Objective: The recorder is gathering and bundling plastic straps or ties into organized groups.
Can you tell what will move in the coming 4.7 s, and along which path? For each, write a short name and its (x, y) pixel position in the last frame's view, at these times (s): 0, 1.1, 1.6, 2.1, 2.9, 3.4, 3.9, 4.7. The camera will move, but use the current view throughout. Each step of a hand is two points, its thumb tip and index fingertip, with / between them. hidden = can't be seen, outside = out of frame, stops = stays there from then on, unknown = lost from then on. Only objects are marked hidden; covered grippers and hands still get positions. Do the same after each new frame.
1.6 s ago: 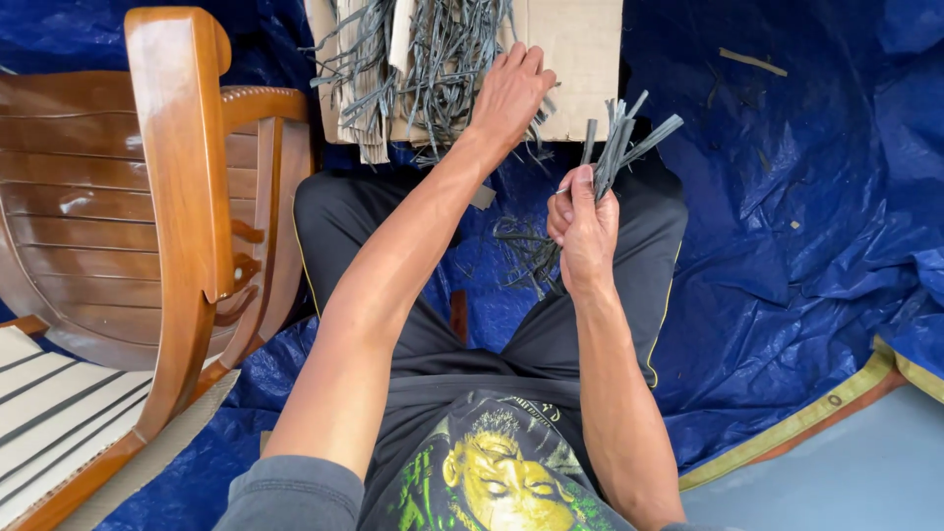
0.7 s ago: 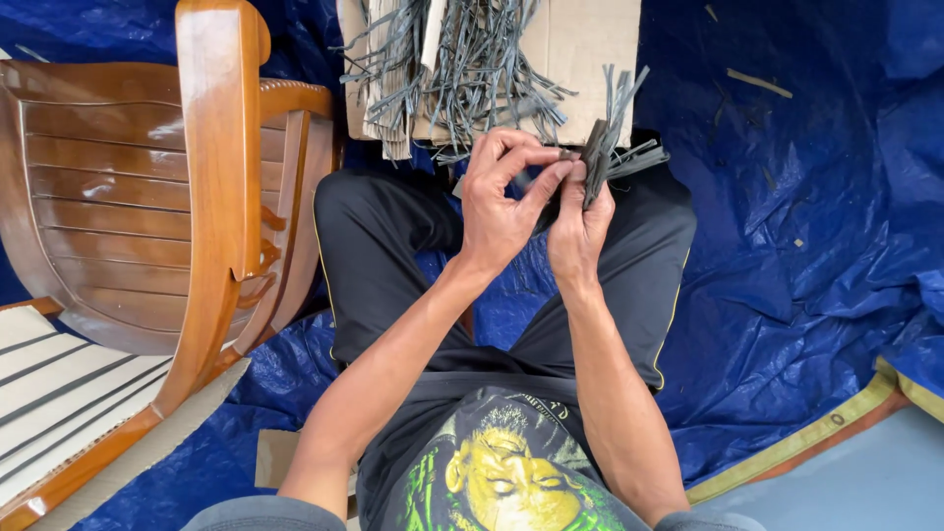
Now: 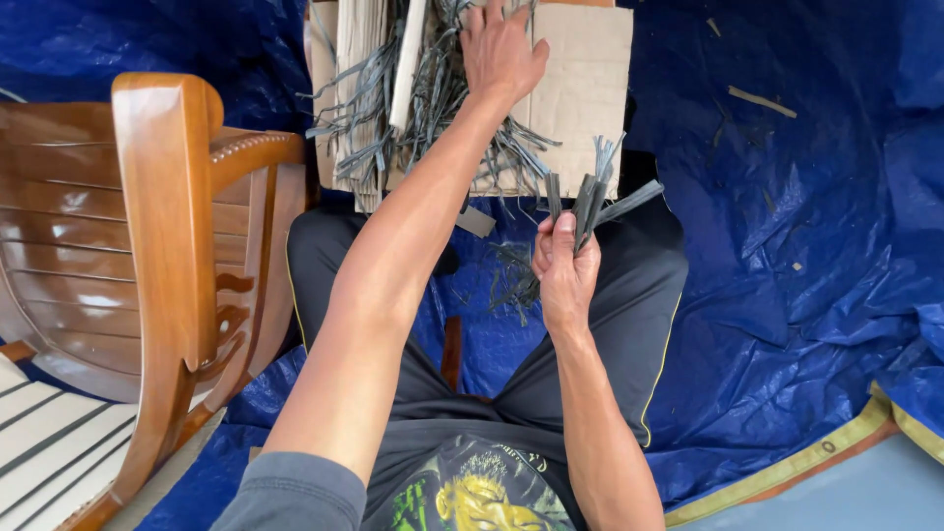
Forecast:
large bundle of grey plastic straps: (578, 224) (590, 295) (541, 313) (530, 309) (562, 258) (554, 256) (590, 278) (582, 312)
left hand: (541, 44)/(524, 8) (508, 354)/(518, 352) (527, 341)/(519, 301) (519, 308)/(511, 301) (506, 33)/(475, 13) unknown
right hand: (567, 217)/(543, 231) (558, 281)/(534, 280) (530, 298)/(518, 309) (512, 307)/(505, 322) (547, 252)/(527, 274) (540, 247)/(522, 269) (579, 258)/(554, 278) (573, 299)/(534, 293)

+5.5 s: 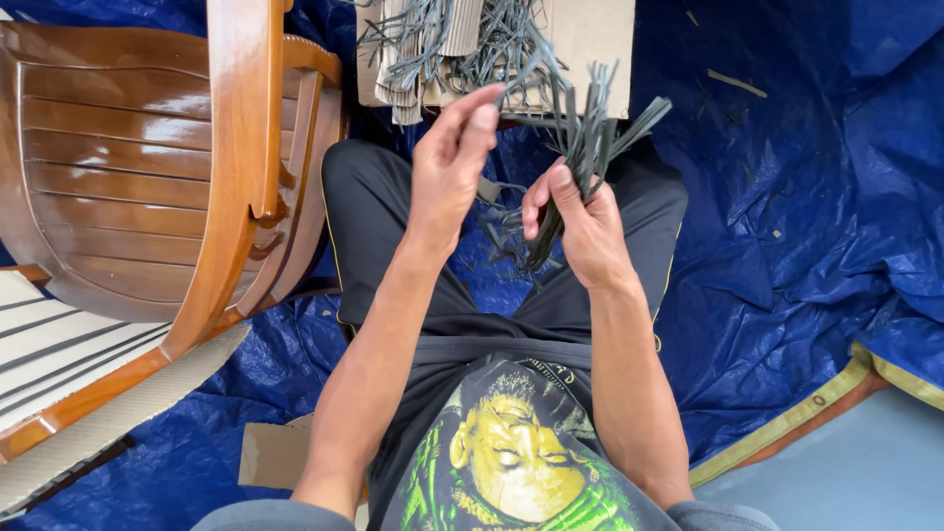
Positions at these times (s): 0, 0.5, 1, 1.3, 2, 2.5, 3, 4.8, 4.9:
large bundle of grey plastic straps: (575, 174) (559, 181) (558, 189) (571, 182) (569, 150) (579, 149) (574, 156) (574, 126) (569, 132)
left hand: (482, 119)/(491, 93) (507, 66)/(506, 57) (483, 10)/(488, 20) outside/(389, 2) (528, 100)/(536, 102) (539, 132)/(547, 110) (532, 178)/(543, 120) unknown
right hand: (562, 168)/(544, 200) (540, 181)/(529, 219) (538, 190)/(532, 225) (560, 182)/(551, 214) (551, 153)/(539, 162) (559, 148)/(543, 138) (571, 158)/(543, 152) (561, 120)/(544, 142) (555, 124)/(538, 146)

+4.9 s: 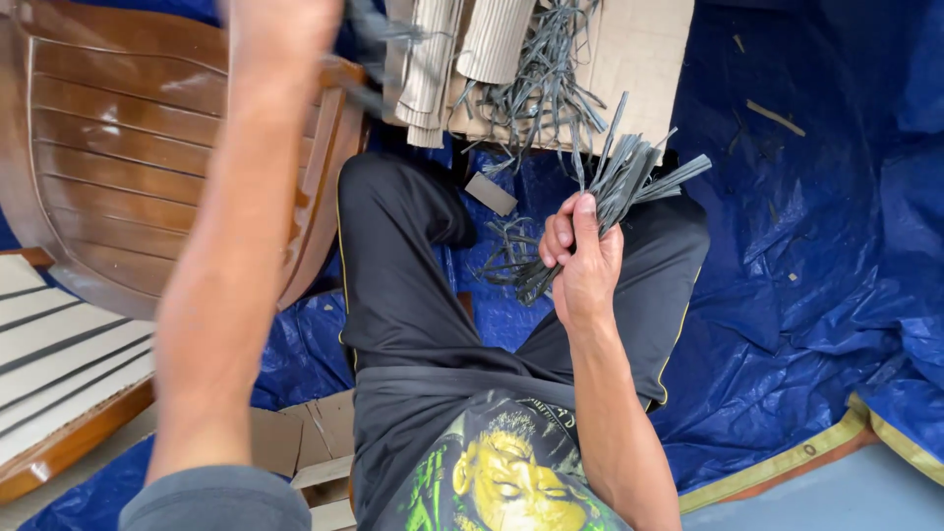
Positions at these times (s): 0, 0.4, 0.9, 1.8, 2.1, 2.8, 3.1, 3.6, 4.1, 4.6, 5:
large bundle of grey plastic straps: (602, 207) (555, 234) (555, 226) (558, 213) (492, 228) (581, 241) (612, 230) (617, 217) (609, 225) (611, 226) (574, 156)
small bundle of grey plastic straps: hidden (142, 85) (202, 142) stops
curled piece of corrugated cardboard: (496, 37) (496, 37) (496, 37) (430, 55) (190, 119) (212, 94) stops
right hand: (588, 196)/(567, 215) (536, 222)/(522, 243) (543, 213)/(528, 233) (544, 205)/(529, 225) (479, 223)/(468, 245) (573, 227)/(550, 238) (598, 220)/(577, 228) (599, 209)/(585, 209) (592, 218)/(576, 220) (596, 217)/(580, 222) (543, 148)/(550, 136)

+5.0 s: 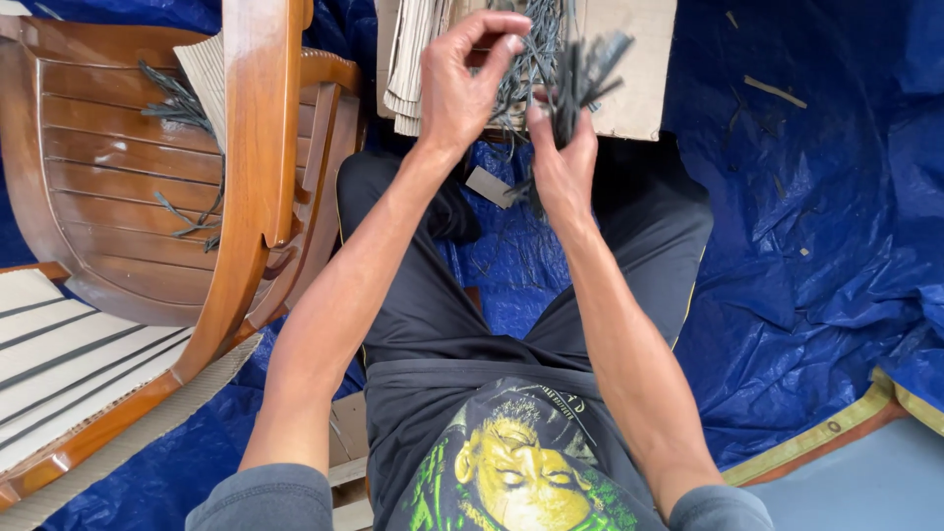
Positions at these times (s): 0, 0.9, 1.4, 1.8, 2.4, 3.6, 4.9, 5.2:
large bundle of grey plastic straps: (565, 115) (562, 93) (561, 126) (583, 158) (633, 192) (634, 170) (765, 186) (690, 154)
left hand: (516, 37)/(524, 22) (484, 125)/(489, 115) (510, 113)/(507, 98) (544, 158)/(542, 161) (579, 242)/(577, 212) outside (529, 165)/(534, 139) (528, 71)/(533, 44)
right hand: (534, 109)/(540, 98) (538, 78)/(522, 98) (537, 118)/(525, 145) (562, 154)/(548, 161) (617, 190)/(593, 209) (621, 160)/(600, 172) (776, 158)/(735, 171) (686, 142)/(657, 160)

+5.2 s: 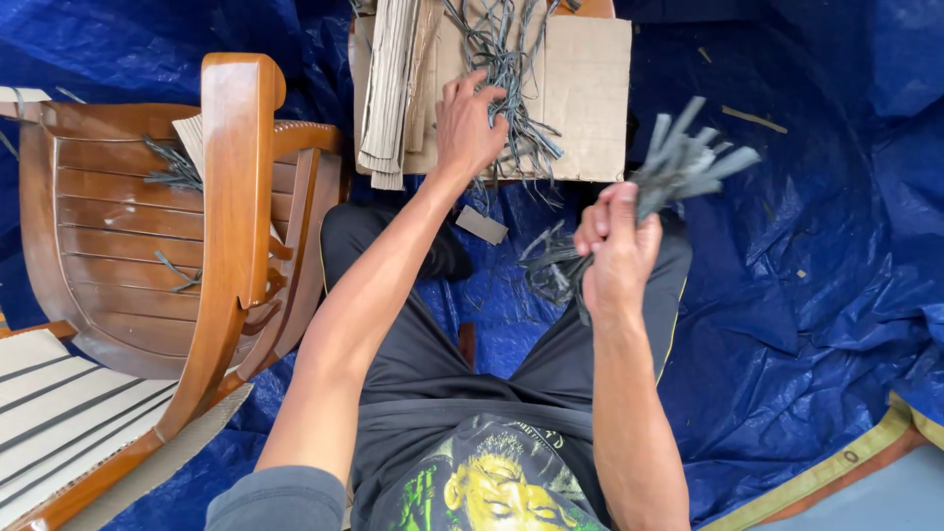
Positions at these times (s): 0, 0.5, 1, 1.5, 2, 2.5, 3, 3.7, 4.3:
large bundle of grey plastic straps: (637, 199) (570, 198) (598, 199) (600, 217) (585, 220) (604, 216) (600, 224) (583, 233) (562, 213)
left hand: (496, 122)/(498, 97) (496, 159)/(508, 138) (487, 226)/(498, 216) (468, 148)/(457, 142) (488, 182)/(481, 185) (490, 282)/(483, 284) (459, 196)/(461, 186) (461, 113)/(459, 113) (532, 210)/(528, 204)
right hand: (632, 188)/(607, 206) (555, 176)/(540, 192) (587, 187)/(565, 206) (591, 205)/(568, 229) (578, 198)/(556, 206) (606, 190)/(582, 199) (592, 201)/(581, 191) (573, 214)/(565, 231) (547, 205)/(536, 222)

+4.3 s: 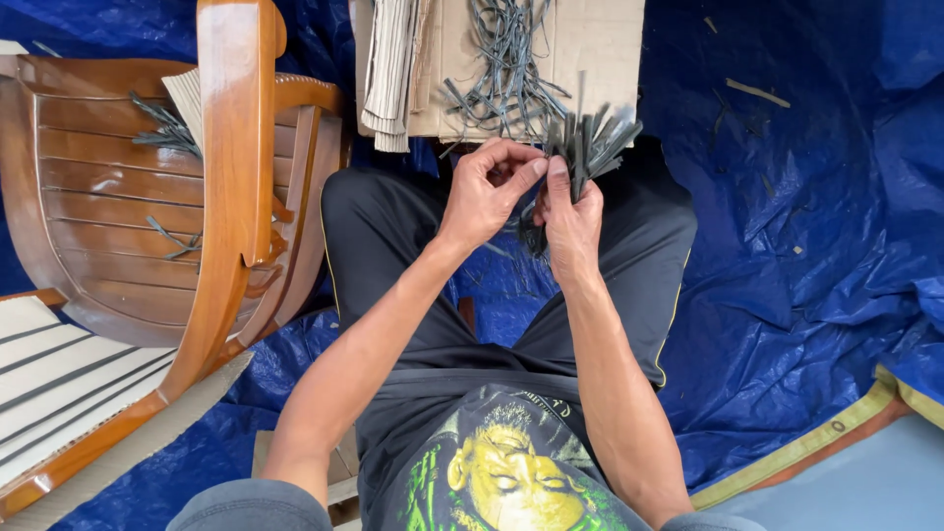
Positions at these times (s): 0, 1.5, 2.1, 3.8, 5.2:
large bundle of grey plastic straps: (572, 170) (610, 195) (623, 187) (626, 188) (647, 157)
left hand: (542, 165)/(538, 161) outside/(414, 19) (572, 154)/(565, 140) outside outside
right hand: (557, 161)/(546, 180) (591, 180)/(579, 200) (593, 172)/(572, 167) (605, 166)/(592, 187) (647, 138)/(620, 153)

